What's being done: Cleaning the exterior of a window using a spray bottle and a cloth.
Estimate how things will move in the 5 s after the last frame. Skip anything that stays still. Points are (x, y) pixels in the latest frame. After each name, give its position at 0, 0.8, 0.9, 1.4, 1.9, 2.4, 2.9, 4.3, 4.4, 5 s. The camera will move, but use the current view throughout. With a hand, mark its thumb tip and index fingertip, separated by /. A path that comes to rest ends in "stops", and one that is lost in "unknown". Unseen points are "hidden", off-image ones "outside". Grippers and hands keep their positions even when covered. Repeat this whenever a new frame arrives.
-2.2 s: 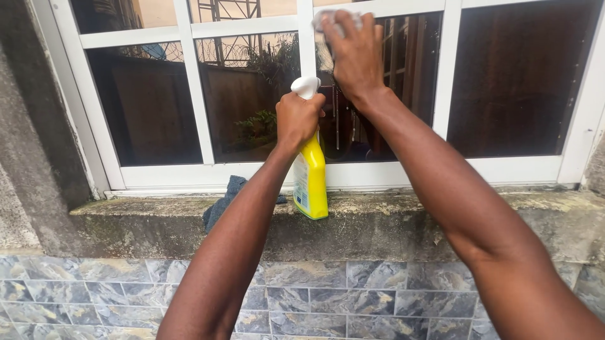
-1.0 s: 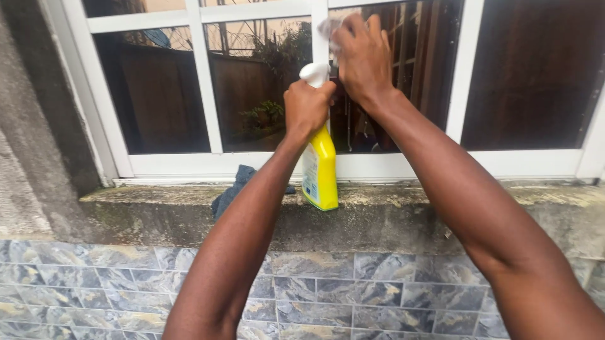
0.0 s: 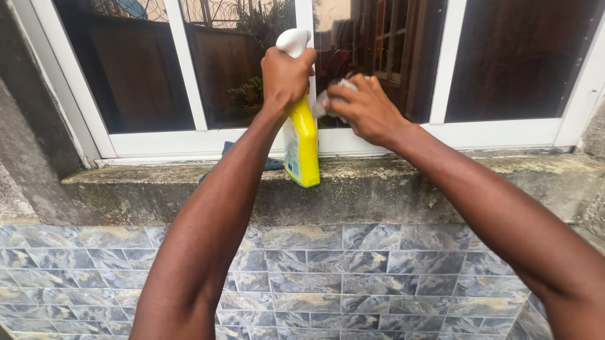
light grey cloth: (333, 95) (366, 70) (350, 75) (319, 93) (324, 125) (337, 132) (336, 130) (367, 129) (351, 124) (397, 125)
left hand: (310, 51)/(310, 66) (312, 57)/(312, 76) (312, 57)/(312, 76) (308, 53)/(308, 66) (306, 57)/(309, 77) (312, 61)/(315, 78) (314, 60)/(318, 75) (308, 59)/(314, 68) stops
right hand: (342, 102)/(329, 101) (369, 87)/(354, 84) (361, 84)/(348, 76) (324, 104)/(314, 99) (331, 136)/(318, 134) (351, 142)/(333, 141) (348, 142)/(333, 135) (381, 141)/(360, 142) (359, 136)/(343, 136) (402, 138)/(394, 126)

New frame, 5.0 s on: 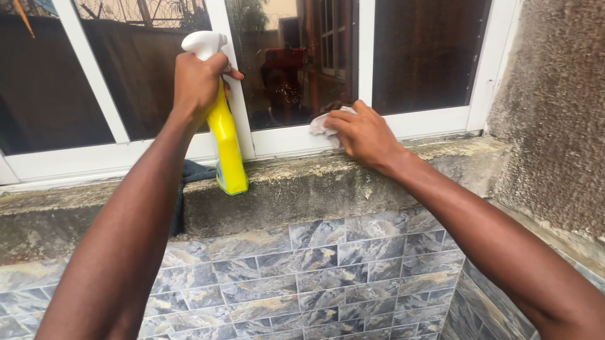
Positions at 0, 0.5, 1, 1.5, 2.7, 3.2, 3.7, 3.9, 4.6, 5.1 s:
yellow spray bottle: (220, 120) (220, 119) (224, 120) (225, 122) (230, 121) stops
light grey cloth: (328, 124) (349, 80) (343, 100) (284, 106) (312, 109) (343, 27) outside outside outside (343, 28)
left hand: (221, 61)/(233, 65) (222, 59)/(235, 66) (226, 60)/(238, 69) (229, 61)/(238, 70) (238, 59)/(245, 71) (238, 58)/(246, 69) (239, 55)/(247, 60) stops
right hand: (334, 136)/(325, 125) (359, 86)/(350, 78) (354, 107)/(345, 98) (299, 113)/(288, 108) (324, 117)/(305, 112) (349, 38)/(343, 25) outside outside (358, 17)/outside (347, 55)/(363, 10)

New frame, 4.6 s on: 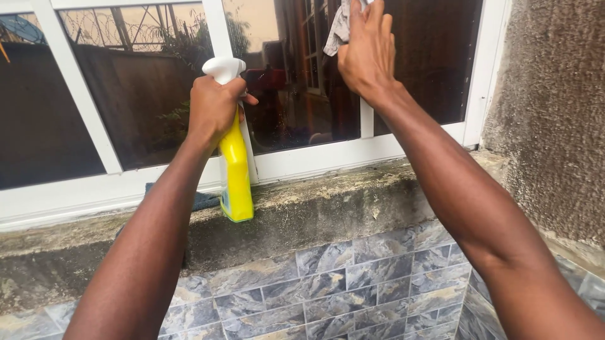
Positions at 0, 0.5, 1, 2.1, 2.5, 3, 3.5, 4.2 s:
yellow spray bottle: (233, 146) (232, 148) (317, 140) (342, 132) (367, 92) (368, 68) (377, 85) (366, 103)
light grey cloth: (341, 26) (338, 57) (361, 93) (376, 14) (396, 54) (403, 54) (410, 59) (414, 85)
left hand: (239, 86)/(247, 94) (242, 85)/(246, 90) (336, 74)/(335, 83) (359, 67)/(358, 75) (391, 16)/(385, 36) outside (412, 7)/(393, 20) (393, 31)/(373, 41)
right hand: (351, 46)/outside (343, 82)/(357, 40) (373, 117)/(361, 85) (404, 16)/(388, 6) (407, 71)/(395, 54) (408, 76)/(401, 50) (411, 77)/(409, 52) (423, 100)/(420, 80)

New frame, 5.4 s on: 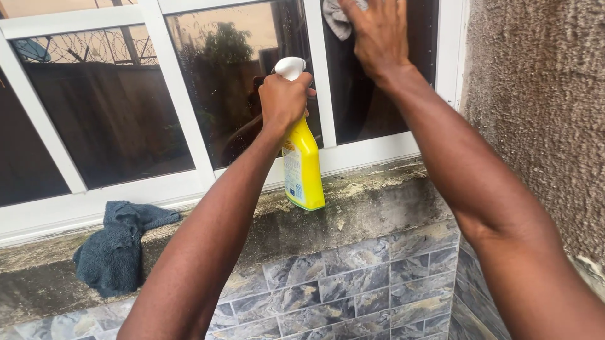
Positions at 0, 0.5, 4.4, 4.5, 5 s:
light grey cloth: (340, 15) (350, 10) (441, 2) (454, 9) (450, 30)
left hand: (306, 78)/(306, 84) (307, 75)/(307, 83) (314, 67)/(311, 75) stops
right hand: (374, 21)/outside (345, 13)/(360, 2) (461, 7)/outside (453, 23)/outside (450, 12)/(454, 1)

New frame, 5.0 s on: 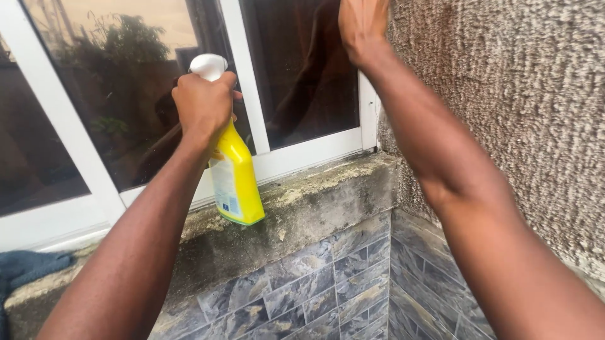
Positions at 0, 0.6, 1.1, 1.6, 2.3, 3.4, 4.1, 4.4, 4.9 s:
yellow spray bottle: (229, 147) (231, 146) (238, 144) (239, 142) (241, 138) (238, 140) stops
light grey cloth: (362, 36) (361, 58) (347, 33) (353, 113) (358, 125) (304, 99) (310, 103) (317, 116) (327, 42)
left hand: (226, 77)/(227, 88) (228, 74)/(224, 76) (233, 75)/(230, 81) (234, 74)/(233, 80) (237, 72)/(236, 77) (234, 75)/(226, 77) (233, 78)/(232, 84) (231, 77)/(228, 83) (234, 76)/(234, 83)
right hand: (360, 19)/(363, 9) (364, 76)/(363, 54) (349, 53)/(351, 28) (349, 121)/(359, 121) (356, 117)/(362, 124) (316, 77)/(306, 81) (314, 115)/(310, 85) (325, 136)/(311, 106) (339, 64)/(324, 35)

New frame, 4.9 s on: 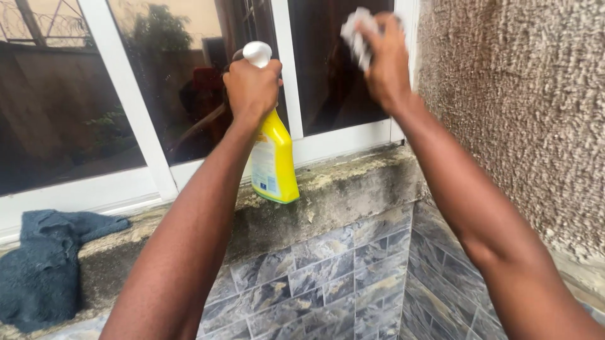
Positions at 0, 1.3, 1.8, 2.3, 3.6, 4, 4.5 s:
light grey cloth: (361, 35) (321, 103) (329, 12) (362, 23) (307, 78) (306, 86) (294, 20)
right hand: (371, 57)/(359, 28) (327, 116)/(310, 89) (341, 26)/outside (366, 39)/(370, 10) (320, 95)/(297, 65) (308, 103)/(296, 78) (304, 32)/(288, 7)

